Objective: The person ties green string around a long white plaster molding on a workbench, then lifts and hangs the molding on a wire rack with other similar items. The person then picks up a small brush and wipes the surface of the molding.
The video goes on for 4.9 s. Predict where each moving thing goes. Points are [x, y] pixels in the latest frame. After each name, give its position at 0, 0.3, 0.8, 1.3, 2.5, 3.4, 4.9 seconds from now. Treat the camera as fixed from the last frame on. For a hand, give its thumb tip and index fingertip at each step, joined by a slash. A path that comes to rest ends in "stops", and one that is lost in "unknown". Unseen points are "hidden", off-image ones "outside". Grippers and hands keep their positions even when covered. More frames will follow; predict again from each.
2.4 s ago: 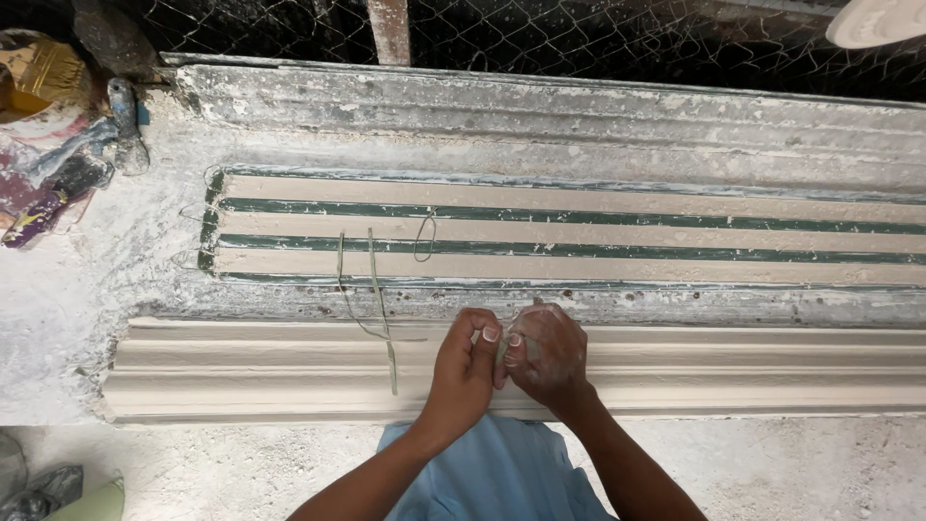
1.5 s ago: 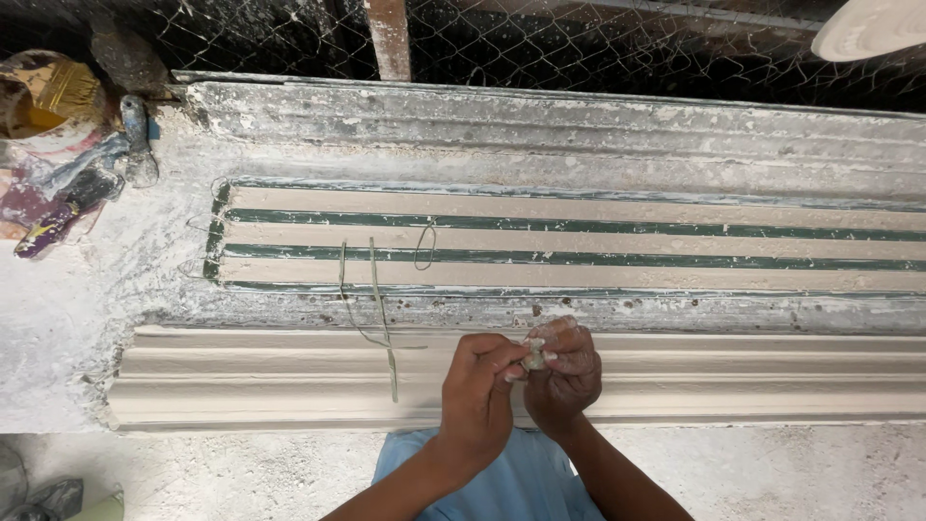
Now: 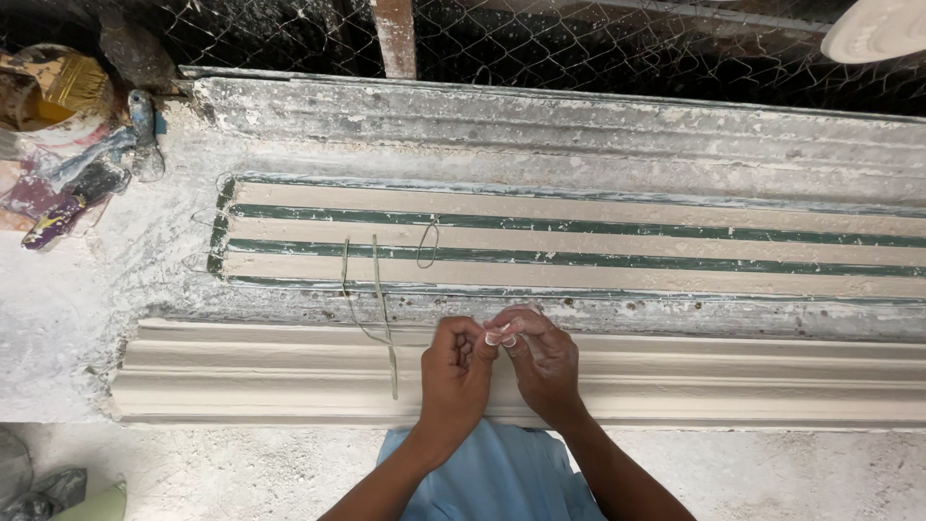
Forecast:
green string: [499, 334] [505, 338] [507, 329] [503, 335] [493, 336] [473, 337] [428, 257]
left hand: [493, 334]/[487, 336] [504, 349]/[501, 347] [506, 343]/[498, 320] [482, 334]/[487, 347] [470, 329]/[479, 319] [458, 302]/[448, 312] [431, 276]/[437, 268]
right hand: [502, 336]/[502, 332] [511, 332]/[512, 327] [540, 315]/[537, 309] [519, 328]/[514, 338] [512, 349]/[520, 355] [496, 356]/[510, 349] [552, 301]/[543, 287]

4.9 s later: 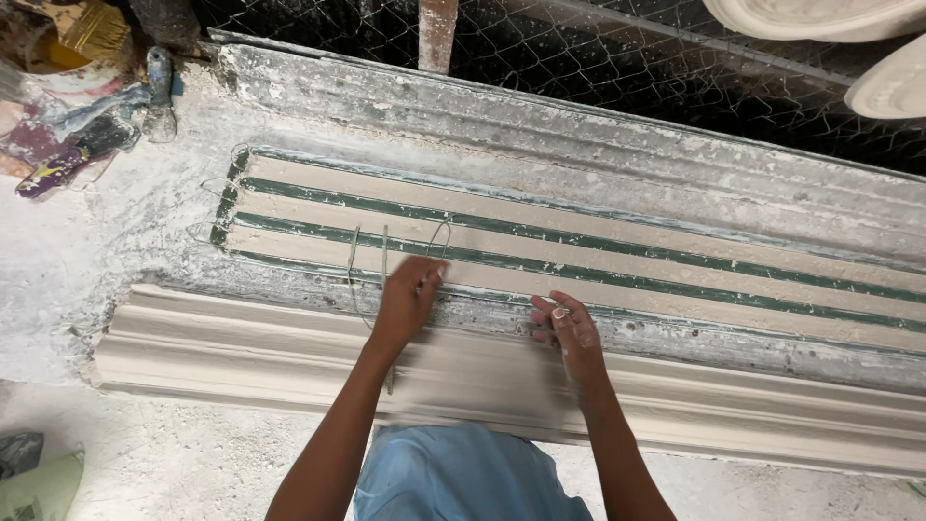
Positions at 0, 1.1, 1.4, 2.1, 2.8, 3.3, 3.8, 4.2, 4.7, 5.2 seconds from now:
green string: [438, 255] [435, 230] stops
green string: [354, 305] [439, 309] [481, 319] [551, 340] [513, 364] [498, 317] [459, 310] [443, 330] [451, 364] [431, 361]
left hand: [441, 274]/[447, 267] [445, 328]/[443, 322] [481, 331]/[483, 324] [546, 357]/[547, 367] [499, 378]/[510, 367] [462, 333]/[466, 328] [446, 361]/[449, 349] [437, 380]/[444, 373] [439, 396]/[443, 393] [418, 372]/[435, 365]
right hand: [558, 313]/[549, 297] [461, 322]/[439, 315] [524, 311]/[508, 304] [567, 326]/[541, 321] [511, 363]/[506, 366] [470, 336]/[454, 328] [457, 325]/[448, 319] [460, 358]/[453, 364] [451, 376]/[444, 380] [439, 363]/[434, 360]

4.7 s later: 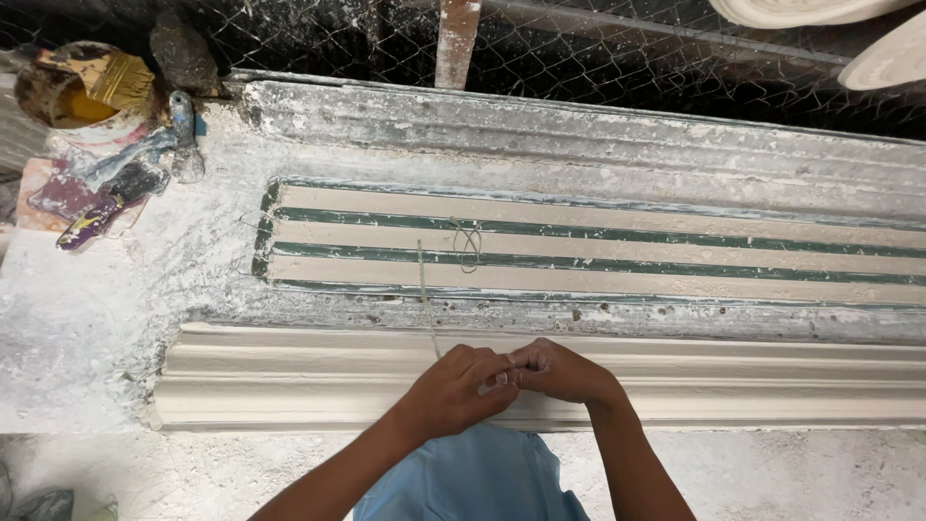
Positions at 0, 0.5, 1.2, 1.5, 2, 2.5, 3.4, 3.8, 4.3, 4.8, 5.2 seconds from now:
green string: [511, 365] [491, 364] [507, 368] [514, 368] [488, 355] [483, 350] [513, 355] [530, 353] [550, 363] [510, 325] [523, 342]
left hand: [505, 397]/[510, 393] [479, 376]/[496, 368] [492, 359]/[486, 353] [502, 371]/[505, 362] [477, 359]/[484, 359] [474, 351]/[483, 354] [511, 363]/[513, 348] [504, 355]/[511, 347] [517, 362]/[511, 389] [481, 322]/[498, 313] [505, 353]/[515, 341]
right hand: [505, 377]/[497, 382] [493, 366]/[486, 364] [508, 360]/[526, 353] [512, 367]/[521, 368] [495, 357]/[492, 349] [489, 369]/[490, 350] [524, 358]/[521, 352] [514, 351]/[517, 315] [581, 355]/[573, 373] [557, 324]/[549, 322] [546, 345]/[552, 346]

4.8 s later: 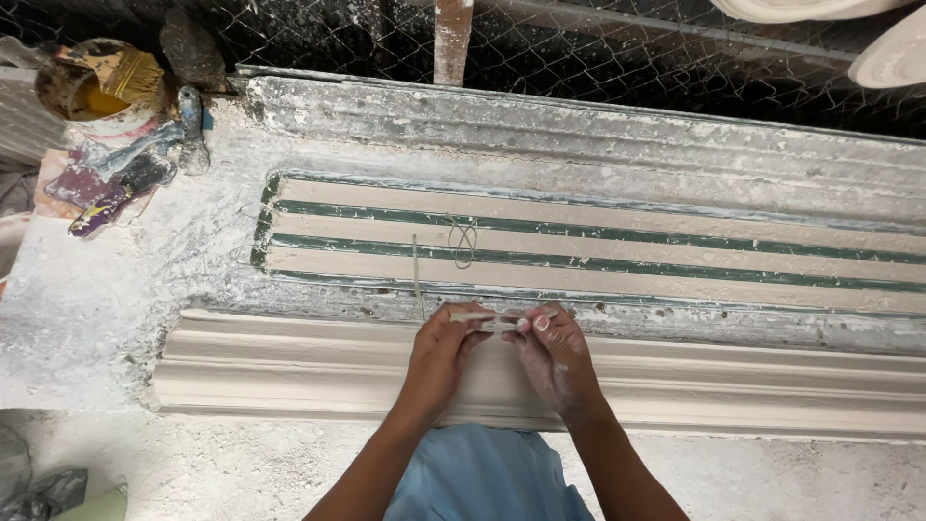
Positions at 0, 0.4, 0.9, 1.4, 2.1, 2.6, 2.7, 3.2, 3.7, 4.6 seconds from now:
green string: [492, 318] [503, 339] [463, 414] [448, 421] [557, 358] [506, 346] [506, 342] [452, 256] stops
green string: [418, 295] [418, 295] [418, 295] [418, 295] [418, 295] [418, 295] [418, 295] [418, 295] [415, 344] [451, 278]
left hand: [465, 316]/[483, 307] [489, 347]/[500, 335] [472, 436]/[490, 435] [410, 379]/[401, 386] [534, 366]/[530, 375] [481, 349]/[479, 344] [482, 355]/[481, 357] [447, 262]/[452, 266] [437, 319]/[442, 310] [469, 311]/[485, 329]
right hand: [542, 320]/[535, 318] [530, 341]/[537, 342] [475, 331]/[486, 325] [481, 400]/[491, 385] [562, 321]/[568, 324] [529, 344]/[533, 345] [533, 333]/[539, 335] [549, 346]/[542, 331] [486, 325]/[477, 321] [504, 284]/[487, 300]

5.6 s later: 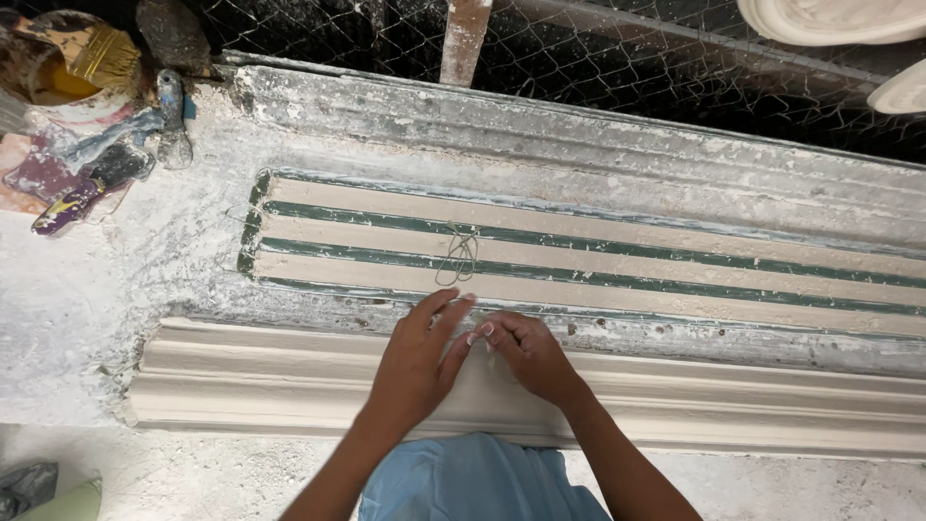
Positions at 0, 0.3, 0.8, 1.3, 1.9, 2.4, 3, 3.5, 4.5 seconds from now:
green string: [479, 330] [489, 359] [520, 309] [515, 333] [512, 371] [517, 339] [530, 338] [557, 351] [537, 335]
left hand: [466, 340]/[471, 311] [447, 366]/[468, 351] [482, 337]/[484, 339] [496, 368]/[493, 363] [505, 435]/[501, 430] [481, 377]/[505, 356] [498, 348]/[498, 351] [512, 368]/[513, 355] [492, 344]/[499, 342]
right hand: [490, 328]/[480, 337] [489, 366]/[480, 372] [492, 343]/[473, 337] [498, 342]/[490, 339] [502, 418]/[506, 413] [498, 358]/[503, 351] [508, 354]/[519, 352] [514, 356]/[529, 359] [501, 346]/[506, 335]

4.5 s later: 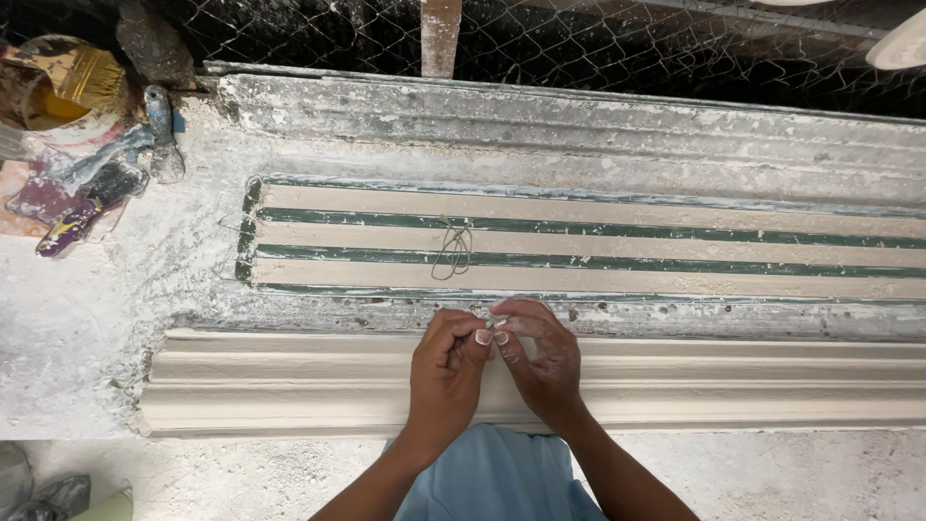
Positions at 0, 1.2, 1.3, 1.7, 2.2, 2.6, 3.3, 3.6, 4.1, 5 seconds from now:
green string: [493, 324] [518, 319] [511, 310] [514, 333] [509, 336] [508, 353] [511, 376] [507, 352] [510, 348] [495, 305]
left hand: [486, 335]/[493, 333] [502, 332]/[502, 317] [496, 334]/[504, 319] [499, 345]/[496, 360] [483, 347]/[494, 343] [495, 380]/[517, 383] [490, 391]/[506, 406] [488, 360]/[483, 364] [468, 370]/[483, 376] [475, 327]/[470, 320]
right hand: [495, 336]/[500, 326] [546, 308]/[547, 296] [521, 324]/[522, 299] [538, 328]/[531, 347] [527, 326]/[518, 335] [534, 314]/[532, 312] [524, 328]/[535, 327] [526, 328]/[533, 329] [532, 324]/[536, 325] [517, 289]/[519, 291]

